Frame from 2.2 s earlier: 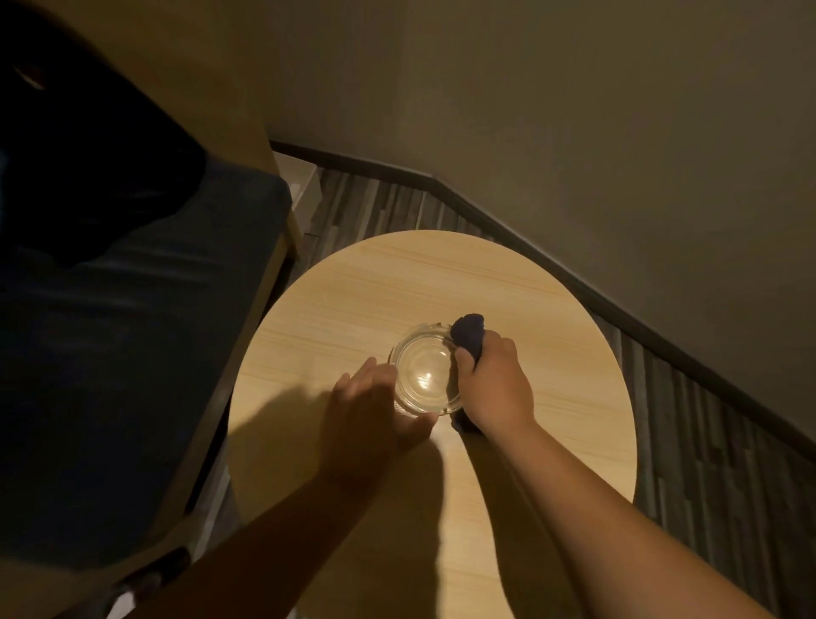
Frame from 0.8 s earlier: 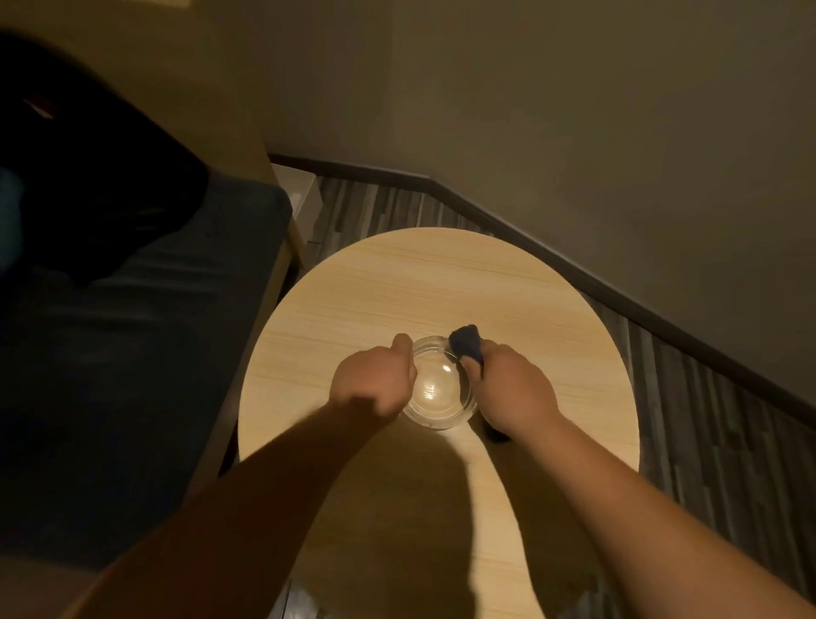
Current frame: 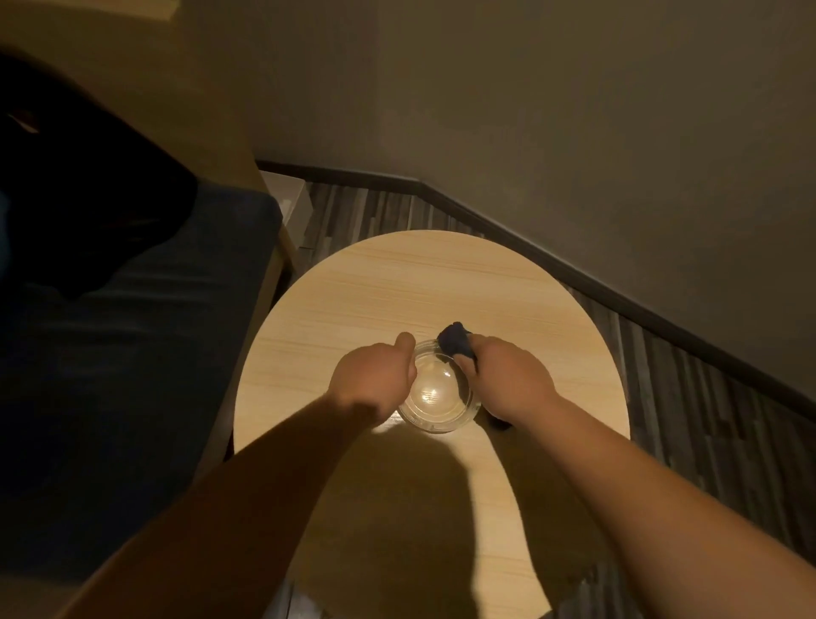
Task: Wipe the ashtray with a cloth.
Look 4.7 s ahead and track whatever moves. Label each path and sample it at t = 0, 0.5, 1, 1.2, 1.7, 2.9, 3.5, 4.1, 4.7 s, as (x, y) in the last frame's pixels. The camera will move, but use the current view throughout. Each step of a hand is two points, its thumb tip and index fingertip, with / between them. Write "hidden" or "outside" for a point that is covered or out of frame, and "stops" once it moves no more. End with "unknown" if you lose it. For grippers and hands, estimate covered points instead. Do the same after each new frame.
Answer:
round clear glass ashtray: (436, 385) (440, 386) (449, 380) (442, 366) (452, 379) (443, 380) (445, 373) (452, 380) (450, 380)
dark blue cloth: (460, 347) (483, 369) (496, 372) (480, 400) (478, 343) (432, 363) (450, 334) (486, 349) (487, 412)
left hand: (411, 350)/(403, 345) (408, 364)/(398, 374) (417, 353)/(406, 350) (411, 368)/(401, 368) (424, 348)/(418, 341) (398, 390)/(392, 373) (414, 368)/(396, 348) (412, 362)/(405, 341) (412, 369)/(400, 353)
right hand: (458, 348)/(458, 340) (474, 364)/(476, 358) (487, 365)/(488, 359) (474, 383)/(473, 385) (472, 345)/(465, 340) (451, 375)/(445, 356) (449, 339)/(465, 344) (469, 341)/(471, 348) (492, 385)/(488, 399)

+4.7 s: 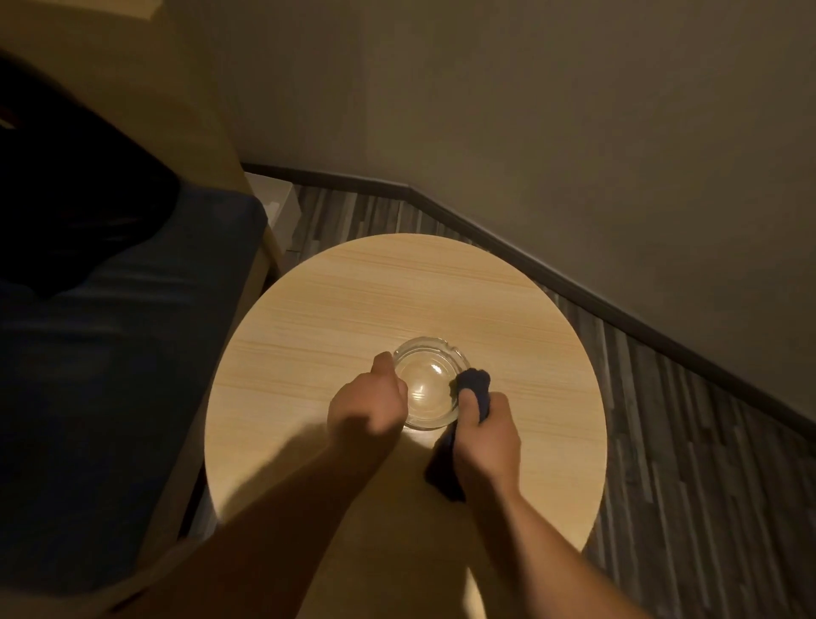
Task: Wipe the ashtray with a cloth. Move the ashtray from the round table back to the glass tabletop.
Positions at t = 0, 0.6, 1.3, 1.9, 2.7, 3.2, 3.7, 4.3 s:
round clear glass ashtray: (428, 383) (431, 393) (420, 389) (405, 394) (400, 400) (358, 392) hidden hidden
dark blue cloth: (462, 415) (453, 351) (440, 491) (514, 416) (531, 432) (531, 432) (531, 432) hidden
left hand: (390, 371)/(379, 355) (411, 352)/(404, 342) (382, 383)/(370, 379) (365, 376)/(354, 376) (360, 383)/(351, 384) (287, 399)/(277, 385) unknown
right hand: (469, 388)/(465, 403) (442, 349)/(444, 344) (458, 435)/(446, 465) (476, 444)/(487, 384) (442, 390)/(432, 400) (415, 364)/(408, 382) unknown

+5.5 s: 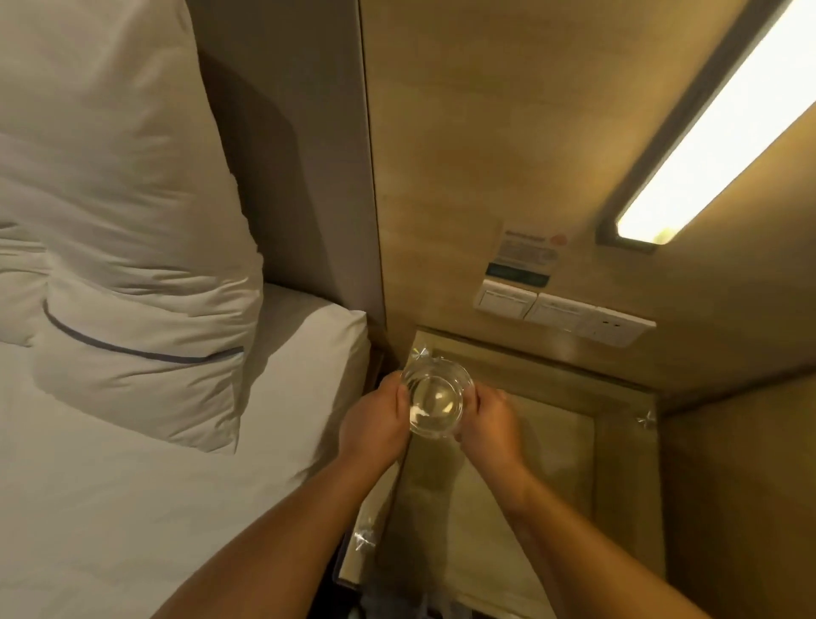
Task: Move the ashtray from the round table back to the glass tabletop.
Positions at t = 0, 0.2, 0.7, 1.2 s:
round clear glass ashtray: (436, 397) (435, 372) (435, 350) (433, 349)
left hand: (405, 378)/(411, 379) (410, 353)/(413, 357) (412, 335)/(414, 342) (410, 335)/(414, 341)
right hand: (469, 383)/(457, 399) (462, 364)/(452, 376) (459, 341)/(453, 349) (460, 342)/(451, 348)

